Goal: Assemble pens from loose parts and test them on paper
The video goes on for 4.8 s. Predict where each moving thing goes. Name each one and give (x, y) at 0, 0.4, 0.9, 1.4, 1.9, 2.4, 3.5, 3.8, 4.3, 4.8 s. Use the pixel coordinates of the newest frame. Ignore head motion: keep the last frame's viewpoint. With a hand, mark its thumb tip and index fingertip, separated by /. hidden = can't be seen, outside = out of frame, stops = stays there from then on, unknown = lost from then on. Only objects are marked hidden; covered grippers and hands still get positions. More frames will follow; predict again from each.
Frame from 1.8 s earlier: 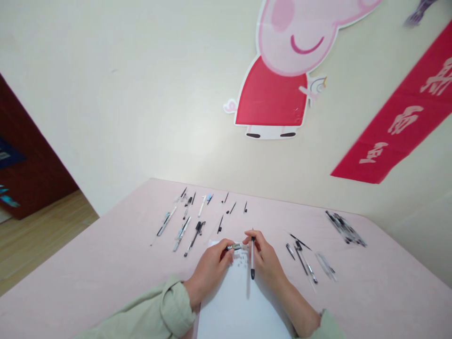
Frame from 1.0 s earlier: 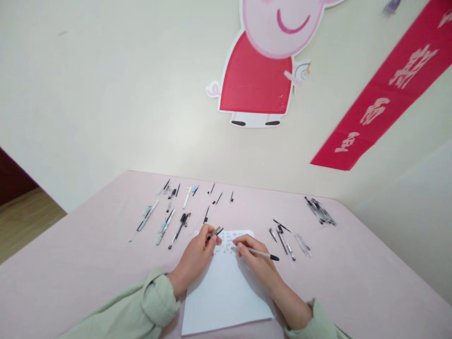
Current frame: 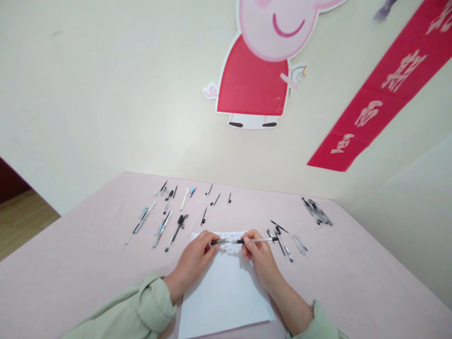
clear pen with black grip: (256, 240) (254, 237) (239, 246) (233, 252) (238, 245) (250, 235) (238, 237) (238, 239) (237, 243) (228, 243)
pen cap with black clip: (219, 242) (221, 241) (217, 239) (213, 232) (215, 234) (216, 238) (219, 240) (222, 242) (222, 246) (212, 244)
left hand: (217, 246)/(221, 244) (218, 244)/(222, 243) (215, 242)/(221, 239) (213, 236)/(216, 233) (214, 239)/(217, 236) (216, 242)/(219, 240) (219, 242)/(221, 245) (221, 245)/(223, 248) (222, 247)/(223, 251) (221, 247)/(222, 248)
right hand: (245, 237)/(244, 242) (245, 236)/(242, 236) (235, 245)/(234, 232) (230, 255)/(226, 243) (237, 245)/(235, 247) (247, 234)/(247, 234) (248, 233)/(244, 240) (254, 231)/(245, 242) (255, 231)/(251, 248) (246, 237)/(240, 250)

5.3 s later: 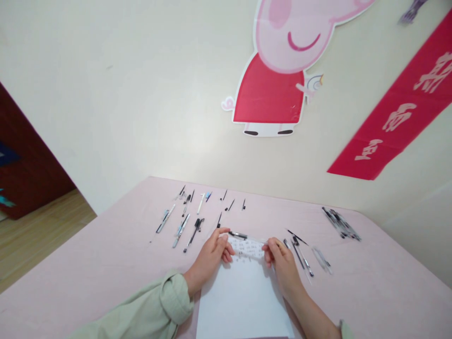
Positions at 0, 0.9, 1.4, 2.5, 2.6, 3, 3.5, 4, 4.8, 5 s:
clear pen with black grip: (251, 240) (265, 245) (343, 240) hidden hidden hidden hidden hidden hidden hidden
pen cap with black clip: (238, 234) (252, 237) hidden hidden hidden hidden hidden hidden hidden hidden
black ink refill: (297, 237) (297, 237) (297, 237) (297, 237) (297, 237) (297, 237) (297, 237) (298, 237) (274, 215) (262, 212)
clear pen barrel: (324, 260) (324, 260) (324, 260) hidden hidden hidden (325, 257) (314, 245) hidden hidden
translucent pen barrel: (319, 259) (319, 259) (319, 259) (319, 259) (319, 259) (319, 259) (319, 259) (310, 244) (280, 215) (268, 209)
left hand: (228, 233)/(231, 233) (241, 248)/(238, 259) (241, 250)/(237, 261) stops
right hand: (269, 239)/(265, 252) (285, 256)/(277, 255) (358, 252)/(351, 250) (311, 249)/(308, 238) (298, 248)/(300, 234) (294, 245)/(297, 232) (328, 265)/(330, 260) (309, 247)/(312, 242) (281, 219)/(278, 214) (268, 215)/(264, 211)

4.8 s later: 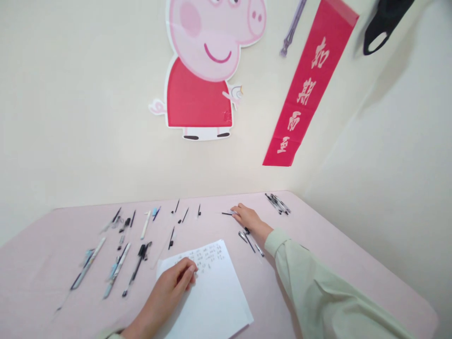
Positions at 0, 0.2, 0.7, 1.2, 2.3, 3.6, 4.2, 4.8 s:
black ink refill: (229, 214) (217, 214) (208, 231) stops
clear pen barrel: hidden hidden hidden (221, 238) (192, 251) (192, 243) (190, 242) (189, 238)
translucent pen barrel: (234, 212) (223, 210) (213, 230) (216, 234) stops
left hand: (196, 266)/(194, 280) (195, 266)/(194, 281) (194, 268)/(194, 280) (194, 268)/(194, 280) (187, 252)/(196, 250) (196, 240)/(196, 242) (194, 239)/(193, 241) (192, 241)/(189, 239)
right hand: (234, 216)/(232, 212) (223, 216)/(220, 213) (215, 235)/(212, 231) (226, 243)/(223, 232) (229, 241)/(223, 237) (229, 233)/(224, 231) (216, 265)/(215, 262) (222, 270)/(218, 268)

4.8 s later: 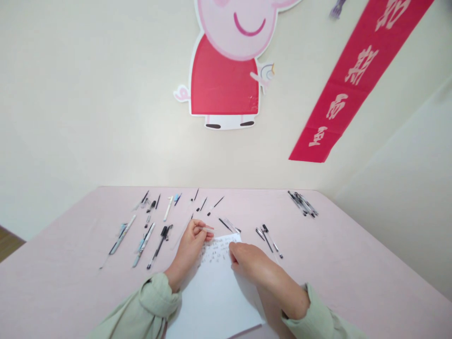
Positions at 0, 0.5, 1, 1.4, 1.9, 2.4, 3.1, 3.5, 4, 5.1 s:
clear pen barrel: (206, 226) (206, 229) (207, 231) (213, 235) (206, 230) (203, 228) (199, 228) (200, 229) (199, 230) (201, 226)
left hand: (208, 229)/(205, 227) (212, 230)/(211, 230) (215, 234)/(215, 228) (220, 237)/(219, 236) (216, 232)/(210, 233) (214, 229)/(209, 232) (210, 228)/(206, 230) (211, 228)/(207, 230) (211, 228)/(206, 229) (209, 227)/(207, 224)
right hand: (236, 263)/(232, 260) (232, 252)/(227, 252) (231, 252)/(229, 253) (223, 241)/(221, 242) (227, 229)/(225, 229) (228, 226)/(227, 226) (221, 219)/(222, 219) (219, 221)/(219, 222) (221, 220)/(215, 224) (227, 217)/(226, 218)

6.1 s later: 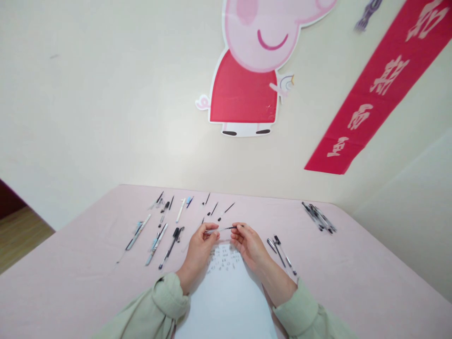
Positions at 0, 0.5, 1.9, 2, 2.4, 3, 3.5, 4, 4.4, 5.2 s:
left hand: (218, 233)/(216, 228) (218, 229)/(216, 229) (215, 226)/(217, 226) (214, 225)/(216, 226) (213, 225)/(215, 223) (210, 224)/(215, 221) (214, 225)/(220, 224) (224, 233)/(225, 230) (222, 232)/(222, 229) (211, 225)/(216, 222)
right hand: (237, 225)/(236, 225) (229, 232)/(226, 227) (230, 228)/(230, 244) (230, 228)/(230, 245) (230, 228)/(229, 245) (228, 231)/(226, 242) (227, 237)/(225, 235) (227, 235)/(226, 239) (227, 234)/(227, 239) (243, 222)/(239, 221)

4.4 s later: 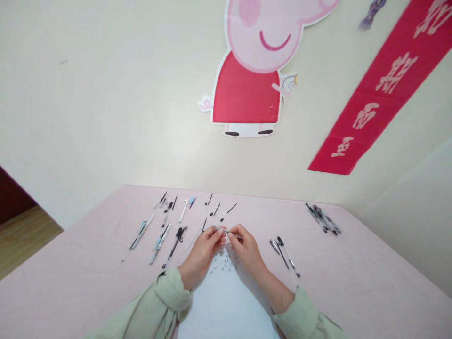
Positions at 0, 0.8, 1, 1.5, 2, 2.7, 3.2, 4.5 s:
black ink refill: (225, 231) (222, 228) (222, 227) (222, 227) (222, 227) (223, 229) (235, 239) (235, 254)
clear pen barrel: (220, 229) (217, 226) (218, 226) (218, 226) (218, 226) (219, 228) (230, 241) (232, 252)
left hand: (225, 232)/(225, 230) (213, 225)/(218, 222) (213, 225)/(218, 221) (213, 225)/(218, 222) (213, 224)/(218, 222) (218, 226)/(220, 224) (233, 246)/(235, 240) (230, 246)/(234, 239)
right hand: (229, 235)/(229, 239) (246, 222)/(242, 221) (252, 229)/(250, 230) (249, 231)/(249, 231) (256, 230)/(252, 226) (241, 237)/(237, 235) (249, 235)/(245, 234) (243, 235)/(242, 239)

